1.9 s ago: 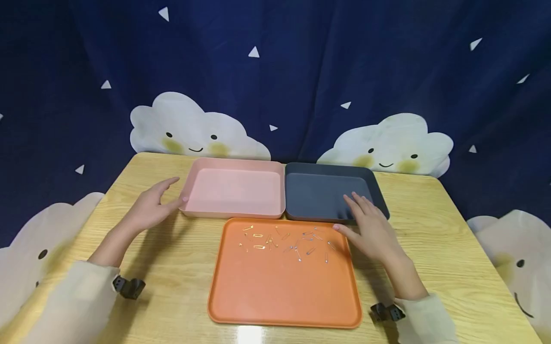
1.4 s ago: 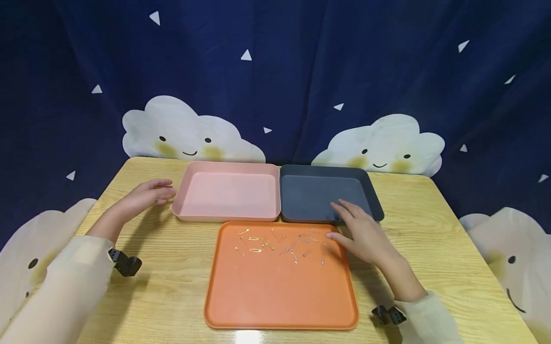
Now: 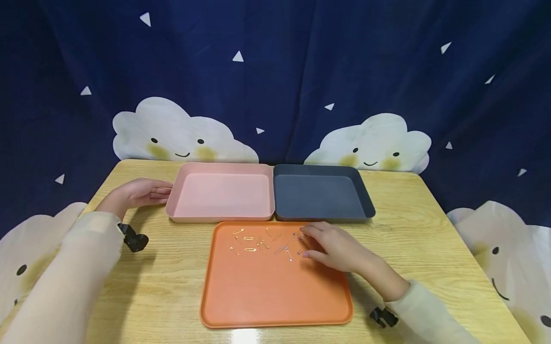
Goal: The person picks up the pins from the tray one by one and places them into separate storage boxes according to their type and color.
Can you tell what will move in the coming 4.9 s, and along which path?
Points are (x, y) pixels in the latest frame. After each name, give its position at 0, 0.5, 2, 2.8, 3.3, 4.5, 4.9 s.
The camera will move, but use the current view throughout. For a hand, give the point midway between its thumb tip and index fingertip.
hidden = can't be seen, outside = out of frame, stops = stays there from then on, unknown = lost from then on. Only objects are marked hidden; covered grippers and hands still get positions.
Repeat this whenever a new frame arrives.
silver safety pin: hidden hidden hidden (305, 257) (301, 259) (268, 209) (254, 199)
right hand: (304, 242) (301, 250) (317, 263) (309, 259) (304, 258) (271, 207) (257, 198)

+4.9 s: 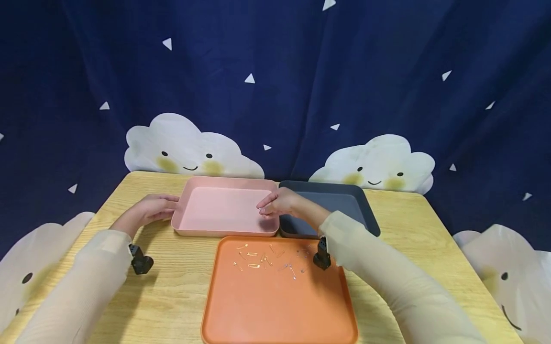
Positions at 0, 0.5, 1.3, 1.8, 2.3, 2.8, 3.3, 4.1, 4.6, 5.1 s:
silver safety pin: (260, 212) (251, 209) (247, 220) stops
right hand: (263, 211) (253, 205) (253, 212) (262, 218) (283, 248) (298, 267) (306, 270) stops

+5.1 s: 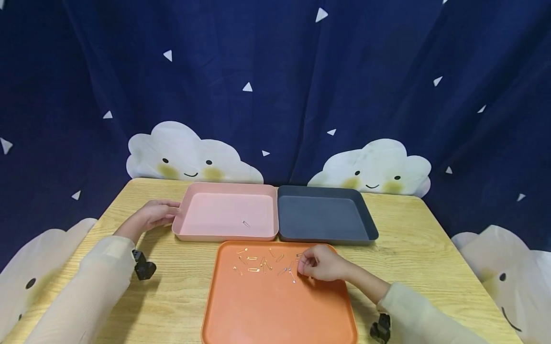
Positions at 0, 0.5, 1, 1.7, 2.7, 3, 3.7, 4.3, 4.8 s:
silver safety pin: (300, 273) (294, 274) (280, 253) (259, 217) (251, 217) stops
right hand: (306, 272) (298, 273) (283, 251) (263, 218) (256, 207) (257, 212) (280, 257) (296, 274) (298, 276)

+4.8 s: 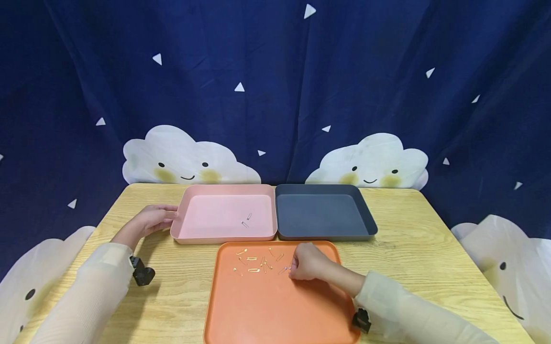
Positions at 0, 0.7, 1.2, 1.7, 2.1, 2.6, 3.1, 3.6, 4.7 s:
silver safety pin: (293, 276) (294, 275) (292, 272) (284, 256) (271, 239) (256, 218) (252, 211) stops
right hand: (297, 275) (299, 274) (294, 269) (285, 252) (274, 238) (259, 219) (255, 209) (255, 208) (270, 237)

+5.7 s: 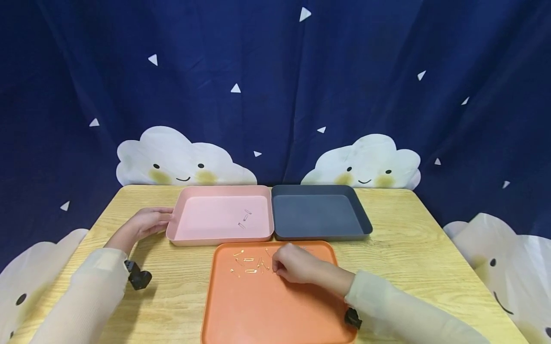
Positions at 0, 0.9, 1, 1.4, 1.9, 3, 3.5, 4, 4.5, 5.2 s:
silver safety pin: hidden (270, 275) (268, 273) (264, 265) (259, 252) (248, 212) (245, 213) stops
right hand: (281, 271) (271, 272) (271, 271) (267, 265) (263, 251) (251, 211) (248, 212) (245, 205) (248, 208) (275, 250)

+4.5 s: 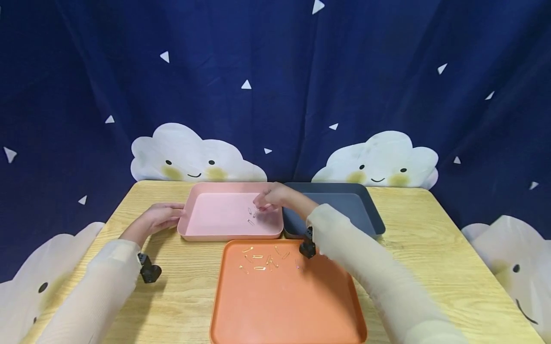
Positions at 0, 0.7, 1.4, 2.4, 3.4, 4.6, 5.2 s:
silver safety pin: hidden hidden hidden (293, 267) (285, 267) (266, 220) (263, 210)
right hand: (258, 206) (284, 249) (299, 266) (298, 266) (287, 266) (270, 223) (266, 207)

